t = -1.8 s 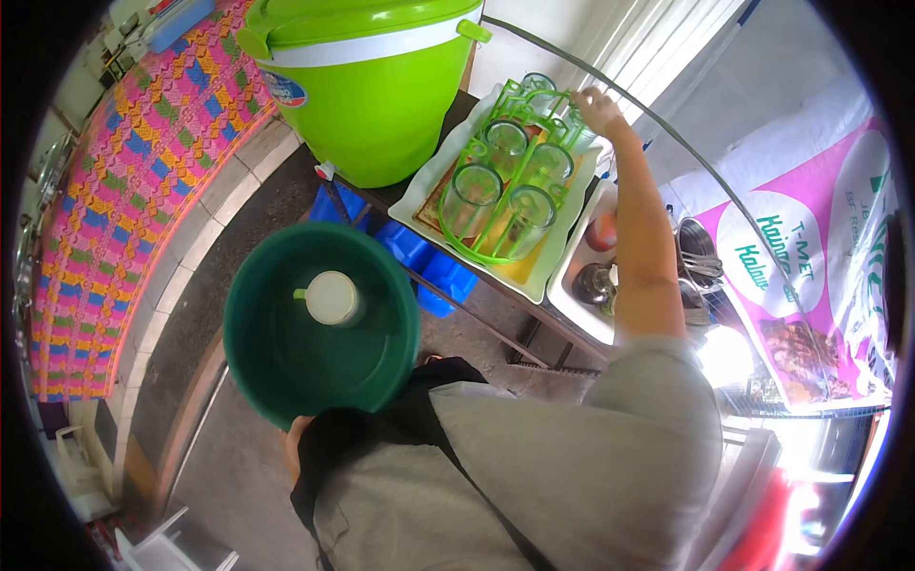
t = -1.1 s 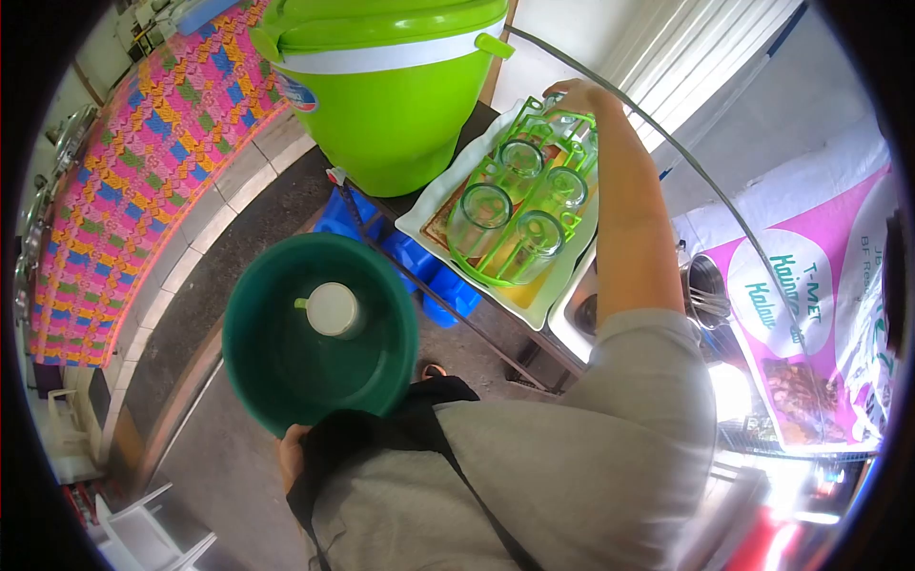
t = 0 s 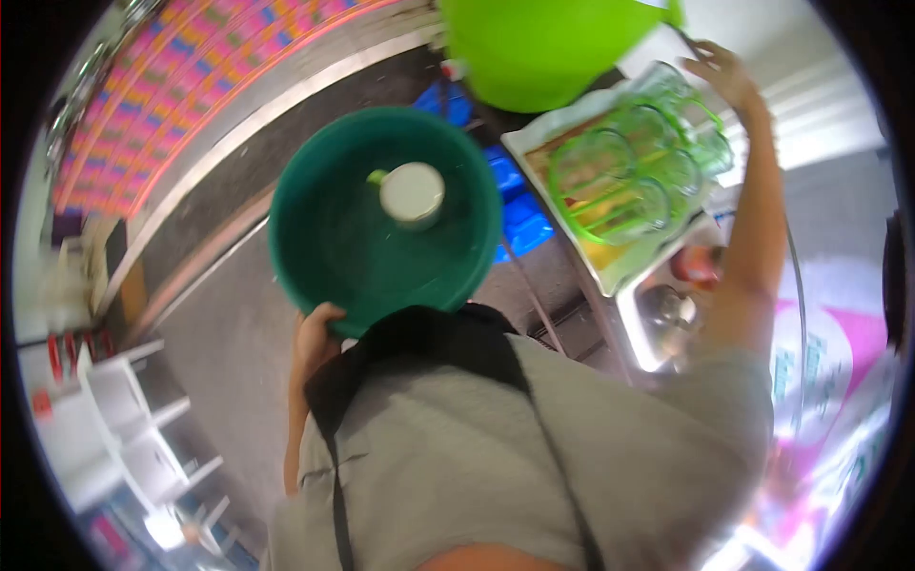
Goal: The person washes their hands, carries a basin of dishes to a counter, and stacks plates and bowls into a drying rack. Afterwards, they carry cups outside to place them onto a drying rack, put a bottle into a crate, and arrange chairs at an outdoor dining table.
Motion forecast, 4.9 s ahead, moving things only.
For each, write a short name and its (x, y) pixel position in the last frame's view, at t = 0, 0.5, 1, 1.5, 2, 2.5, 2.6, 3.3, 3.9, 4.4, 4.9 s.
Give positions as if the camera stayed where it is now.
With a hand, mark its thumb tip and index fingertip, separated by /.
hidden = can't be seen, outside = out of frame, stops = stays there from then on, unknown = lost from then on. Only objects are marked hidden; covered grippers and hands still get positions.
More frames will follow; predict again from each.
green plastic basin: (385, 218) (368, 226) (205, 350) (172, 443) (191, 519) (218, 567) outside outside outside outside outside
white mug with green handle: (412, 196) (321, 231) (152, 418) (133, 488) (147, 541) outside outside outside outside outside outside
empty glass soda bottle: hidden hidden hidden outside outside outside outside outside outside outside (176, 533)
orange drinking straw: hidden hidden hidden outside outside outside outside outside outside outside (166, 540)
left hand: (338, 311)/(336, 293) (330, 319)/(327, 302) (215, 424)/(205, 409) (189, 483)/(191, 483) (193, 529)/(199, 531) outside outside outside outside outside (212, 562)/(212, 559)
right hand: (680, 62)/(690, 49) (397, 231)/(364, 199) (157, 324)/(154, 316) (123, 421)/(121, 421) (147, 497)/(153, 491) (176, 545)/(178, 543) (181, 551)/(183, 550) outside outside outside (164, 548)/(161, 545)

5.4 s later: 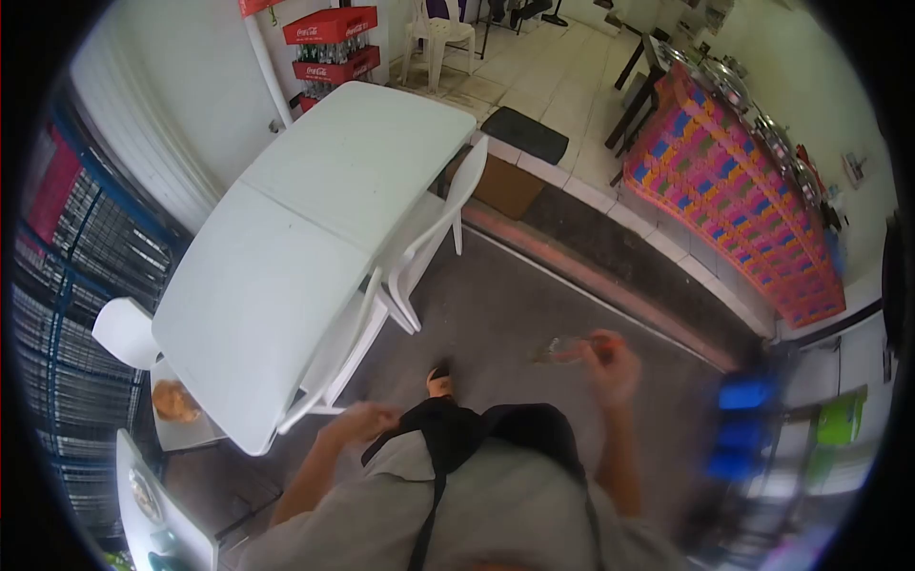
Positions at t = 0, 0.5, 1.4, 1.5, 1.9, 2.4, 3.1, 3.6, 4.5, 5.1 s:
empty glass soda bottle: (559, 351) (577, 146) (474, 53) (475, 48) (455, 31) (391, 31) hidden hidden hidden hidden
orange drinking straw: (586, 348) (539, 152) (491, 36) (489, 30) (465, 14) (404, 16) (384, 22) (369, 26) (379, 15) (469, 25)
left hand: (400, 423)/(402, 410) (450, 154)/(443, 141) (411, 31)/(405, 25) (401, 19)/(396, 15) outside (351, 9)/(347, 9) outside (349, 2)/(347, 2) (504, 64)/(501, 72) (595, 128)/(597, 136)
right hand: (585, 345)/(596, 339) (586, 115)/(592, 116) (484, 26)/(485, 26) (483, 19)/(484, 19) (464, 2)/(463, 1) (402, 4)/(402, 3) (353, 35)/(350, 34) (379, 11)/(374, 9) outside (512, 10)/outside

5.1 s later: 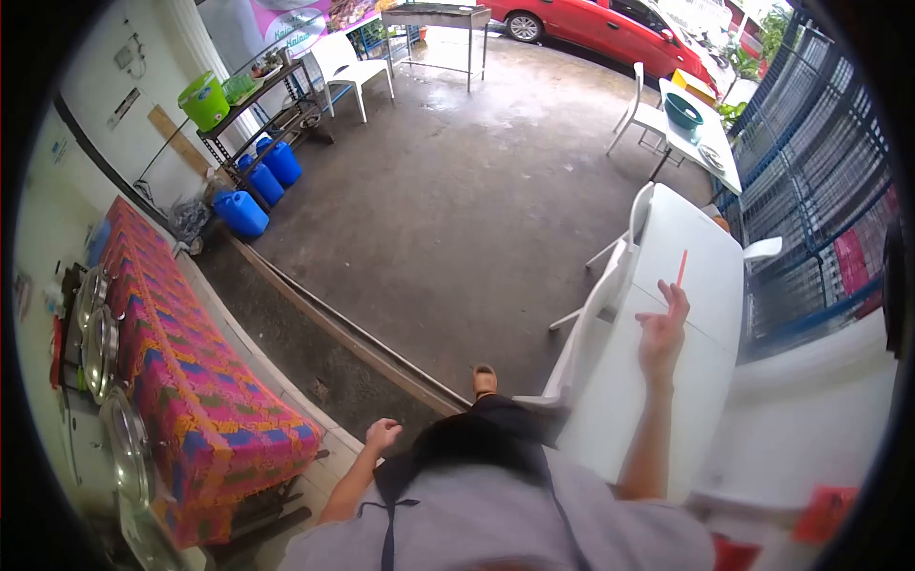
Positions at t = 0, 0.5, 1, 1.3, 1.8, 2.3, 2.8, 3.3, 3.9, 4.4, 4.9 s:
orange drinking straw: (681, 273) (627, 177) (586, 120) (631, 128) (670, 114) (681, 106) (686, 113) stops
white plastic chair: (753, 250) (753, 250) (753, 250) (753, 250) (753, 250) (753, 250) (753, 250) (753, 250) (753, 250) (723, 246) (711, 263)
left hand: (400, 427)/(395, 424) (413, 331)/(406, 332) (459, 197)/(455, 199) (510, 138)/(508, 140) (564, 120)/(561, 121) (609, 94)/(607, 95) (656, 87)/(654, 87) (641, 105)/(639, 107) (633, 110)/(631, 111) (656, 136)/(653, 139) (688, 201)/(681, 201)
right hand: (660, 318)/(678, 283) (612, 194)/(618, 173) (582, 128)/(582, 123) (618, 124)/(619, 125) (663, 110)/(665, 111) (682, 101)/(683, 102) (699, 116)/(702, 116) (672, 110)/(671, 115) (694, 144)/(695, 148) (761, 230)/(770, 235) (765, 250)/(773, 261)

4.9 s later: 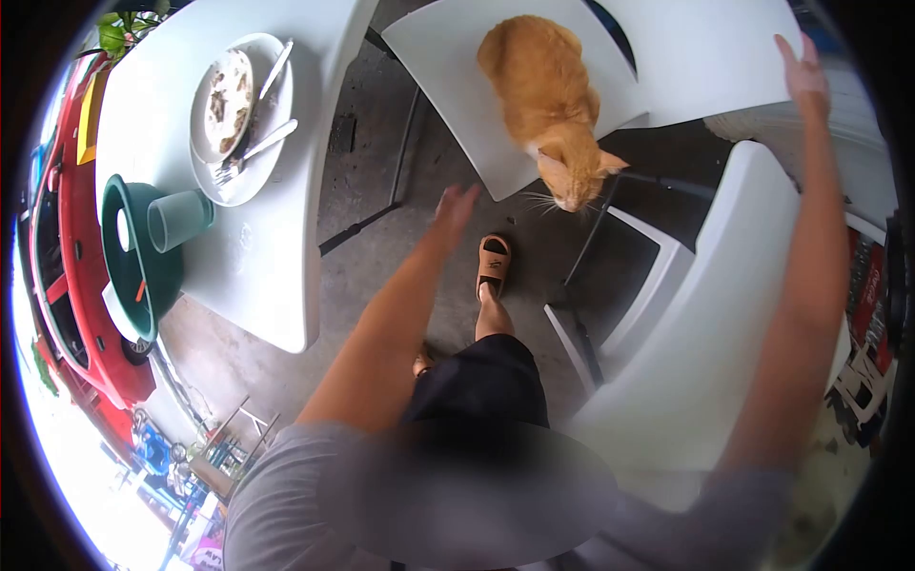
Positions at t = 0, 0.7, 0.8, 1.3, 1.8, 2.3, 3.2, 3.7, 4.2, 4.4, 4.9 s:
white plastic chair: (600, 79) (610, 110) (607, 117) (590, 108) (580, 149) (550, 240) (380, 449) (286, 420) (238, 388) (224, 369) (207, 353)
left hand: (475, 190)/(457, 191) (464, 164)/(464, 174) (464, 162)/(468, 171) (421, 140)/(410, 150) (397, 201)/(385, 193) (377, 266)/(366, 252) (356, 515)/(357, 511) (240, 470)/(243, 465) (183, 418)/(186, 408) (167, 387)/(166, 377) (149, 367)/(139, 355)
right hand: (777, 32)/(804, 33) (777, 85)/(809, 74) (776, 91)/(810, 84) (767, 105)/(807, 106) (720, 273)/(761, 267) (610, 430)/(654, 422) (447, 548)/(434, 553) (332, 501)/(322, 497) (274, 463)/(265, 462) (251, 446)/(245, 446) (238, 431)/(230, 422)

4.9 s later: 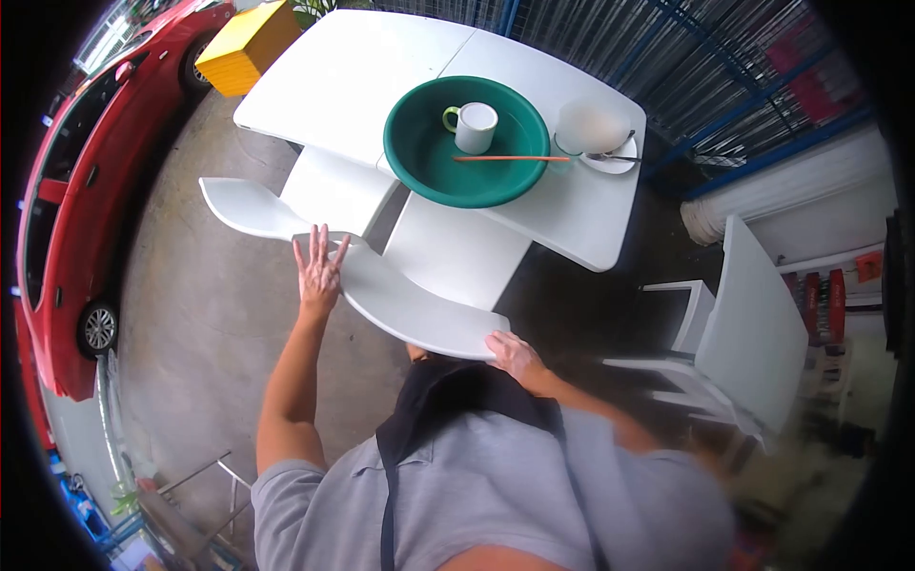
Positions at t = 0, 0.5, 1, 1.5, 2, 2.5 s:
white plastic chair: (440, 283) (427, 267) (434, 267) (445, 238) stops
left hand: (328, 265)/(346, 235) (344, 261)/(343, 252) (349, 260)/(336, 245) (352, 216)/(336, 213) (281, 211)/(287, 219) (340, 166)/(306, 164)
right hand: (488, 363)/(491, 345) (487, 322)/(508, 334) (504, 318)/(517, 337) (526, 263)/(520, 275) (586, 230)/(576, 242) (610, 155)/(608, 165)

